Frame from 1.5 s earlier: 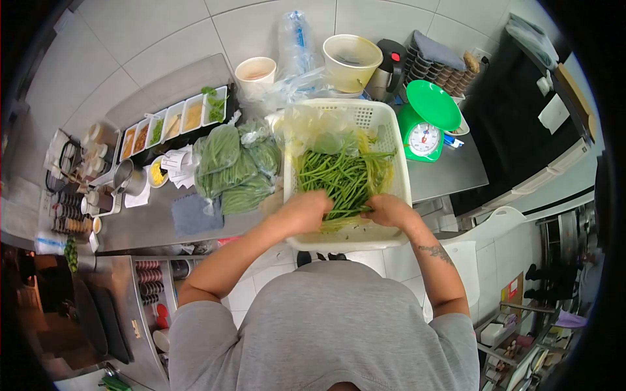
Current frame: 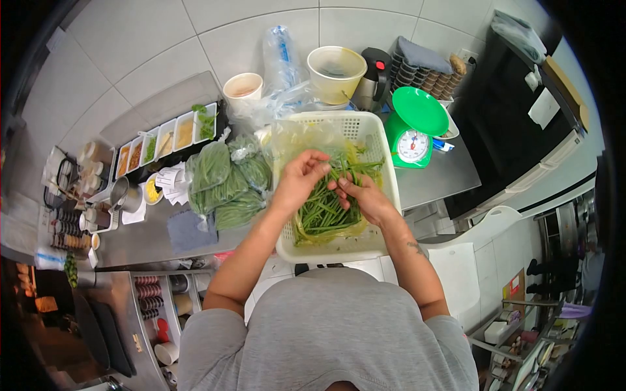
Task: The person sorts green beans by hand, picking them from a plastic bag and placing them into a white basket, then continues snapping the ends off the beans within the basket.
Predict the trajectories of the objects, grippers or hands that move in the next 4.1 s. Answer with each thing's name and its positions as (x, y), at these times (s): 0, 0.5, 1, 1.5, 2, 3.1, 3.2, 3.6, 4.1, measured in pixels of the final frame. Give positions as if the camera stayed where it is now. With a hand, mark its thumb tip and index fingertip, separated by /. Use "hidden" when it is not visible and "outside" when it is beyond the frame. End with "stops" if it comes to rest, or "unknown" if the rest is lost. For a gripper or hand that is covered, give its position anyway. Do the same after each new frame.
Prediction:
bunch of green beans: (352, 180) (345, 182) (346, 185) (349, 186) (352, 169) (354, 164) (359, 165) (359, 162) (364, 158)
left hand: (326, 166)/(326, 162) (323, 171)/(321, 169) (330, 166)/(327, 166) (329, 176)/(325, 173) (325, 178)/(322, 183) (328, 170)/(327, 177) (323, 172)/(321, 178) (330, 164)/(328, 171) (331, 152)/(325, 158)
right hand: (340, 181)/(333, 187) (337, 184)/(331, 191) (335, 188)/(333, 199) (341, 188)/(339, 198) (350, 160)/(342, 159) (351, 161)/(346, 157) (354, 161)/(348, 157) (357, 158)/(351, 154) (366, 153)/(358, 147)

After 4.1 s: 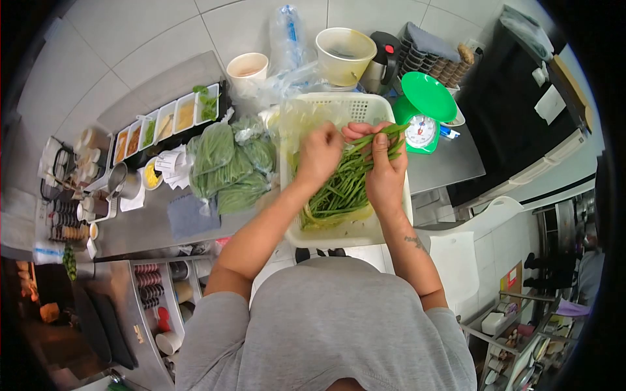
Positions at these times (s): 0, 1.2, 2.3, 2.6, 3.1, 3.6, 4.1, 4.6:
bunch of green beans: (379, 140) (379, 169) (364, 169) (368, 171) (366, 169) (380, 152) (377, 148) (369, 142)
left hand: (342, 133)/(336, 139) (343, 161)/(335, 161) (350, 159)/(351, 155) (339, 146)/(341, 143) (329, 130)/(324, 133) (348, 170)/(345, 178) (349, 170)/(350, 174) (341, 141)/(338, 143)
right hand: (382, 134)/(373, 128) (374, 161)/(366, 159) (352, 173)/(350, 174) (357, 172)/(353, 173) (357, 160)/(351, 161) (384, 136)/(374, 133) (382, 133)/(375, 129) (370, 131)/(364, 123)

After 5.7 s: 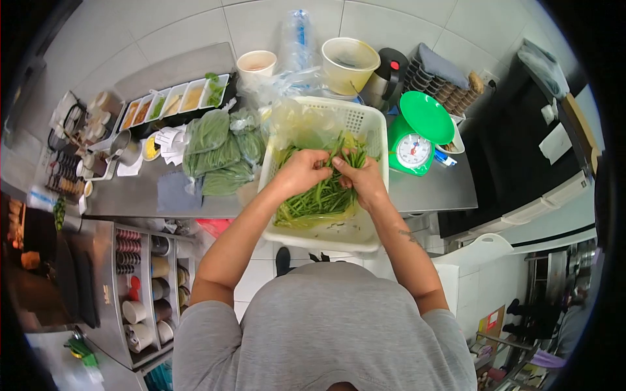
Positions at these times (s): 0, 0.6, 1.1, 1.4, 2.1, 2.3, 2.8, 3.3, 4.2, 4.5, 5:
bunch of green beans: (352, 164) (340, 155) (335, 158) (334, 164) (345, 157) (348, 156) (342, 157) (373, 171) (337, 174) stops
left hand: (329, 172)/(324, 169) (316, 150)/(317, 129) (303, 141)/(304, 137) (302, 136)/(307, 135) (314, 169)/(313, 165) (299, 154)/(303, 154) (310, 157)/(312, 165) (318, 199)/(317, 195) (307, 151)/(308, 147) (312, 162)/(313, 158) (313, 165)/(317, 160)
right hand: (335, 160)/(335, 154) (326, 151)/(323, 152) (321, 159)/(318, 157) (318, 158)/(313, 160) (336, 147)/(331, 145) (343, 145)/(337, 143) (339, 145)/(330, 144) (369, 152)/(359, 153) (317, 171)/(316, 174) (321, 169)/(320, 170) (323, 166)/(321, 170)

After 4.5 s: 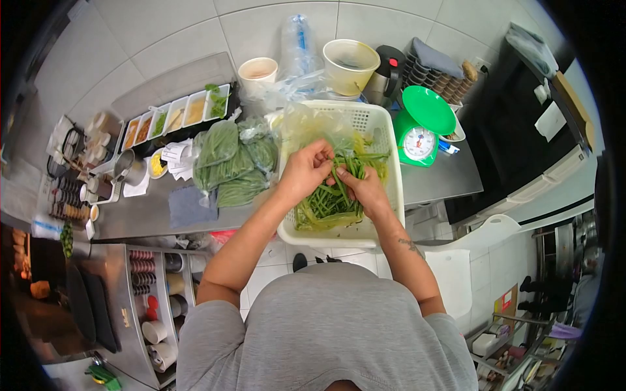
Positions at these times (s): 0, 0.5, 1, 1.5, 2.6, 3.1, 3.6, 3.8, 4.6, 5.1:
bunch of green beans: (354, 172) (353, 171) (347, 175) (351, 171) (375, 152) (369, 153) (380, 150) (398, 148) (373, 168) (378, 168)
left hand: (331, 164)/(331, 161) (331, 167)/(333, 162) (325, 160)/(323, 160) (321, 162)/(321, 156) (328, 161)/(320, 170) (326, 160)/(329, 168) (344, 159)/(342, 167) (354, 166)/(346, 169) (348, 158)/(344, 159) (336, 144)/(337, 142)
right hand: (339, 171)/(337, 171) (340, 167)/(338, 171) (333, 177)/(332, 179) (339, 172)/(337, 177) (370, 140)/(361, 142) (362, 142)/(354, 144) (371, 140)/(364, 141) (395, 129)/(387, 134) (358, 173)/(357, 168) (368, 154)/(363, 153)

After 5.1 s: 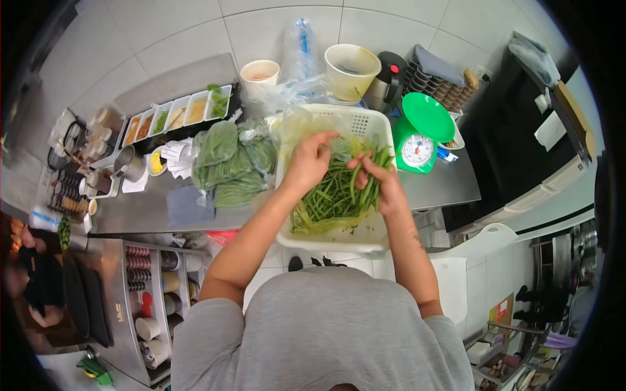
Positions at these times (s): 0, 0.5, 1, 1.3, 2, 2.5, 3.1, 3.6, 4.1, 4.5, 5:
bunch of green beans: (375, 173) (389, 173) (402, 188) (392, 180) (362, 176) (367, 179) (371, 165) (372, 157) (380, 171) (362, 178) (360, 167)
left hand: (334, 148)/(334, 147) (368, 212)/(366, 211) (372, 162)/(372, 159) (365, 145)/(360, 143) (342, 157)/(347, 150) (334, 170)/(338, 166) (339, 180)/(339, 183) (341, 165)/(340, 168) (320, 192)/(315, 185) (321, 179)/(312, 179) (325, 186)/(315, 190)
right hand: (365, 159)/(360, 158) (382, 157)/(378, 157) (397, 169)/(392, 166) (381, 165)/(379, 160) (347, 172)/(344, 172) (352, 178)/(350, 180) (367, 150)/(361, 151) (365, 142)/(361, 142) (372, 152)/(369, 155) (344, 173)/(343, 171) (342, 163)/(343, 161)

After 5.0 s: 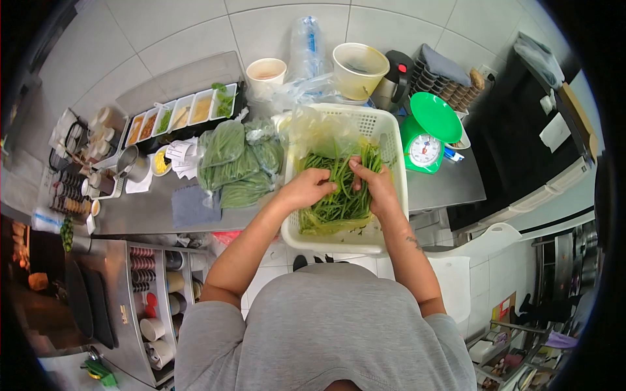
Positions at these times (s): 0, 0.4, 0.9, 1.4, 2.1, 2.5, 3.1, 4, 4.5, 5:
bunch of green beans: (370, 168) (368, 172) (360, 166) (356, 169) (342, 172) (346, 168) (357, 172) (348, 180) (273, 143) (322, 146)
left hand: (335, 187)/(325, 191) (338, 200)/(326, 203) (343, 172)/(346, 167) (321, 179)/(323, 171) (305, 180)/(303, 175) (331, 189)/(327, 196) (305, 179)/(306, 184) (350, 182)/(330, 154) (276, 155)/(274, 138) (320, 160)/(312, 143)
right hand: (352, 164)/(353, 161) (351, 164)/(351, 163) (340, 171)/(342, 144) (340, 175)/(341, 173) (328, 163)/(325, 163) (336, 154)/(329, 161) (340, 159)/(335, 163) (340, 160)/(316, 164) (297, 120)/(314, 98) (333, 118)/(334, 118)

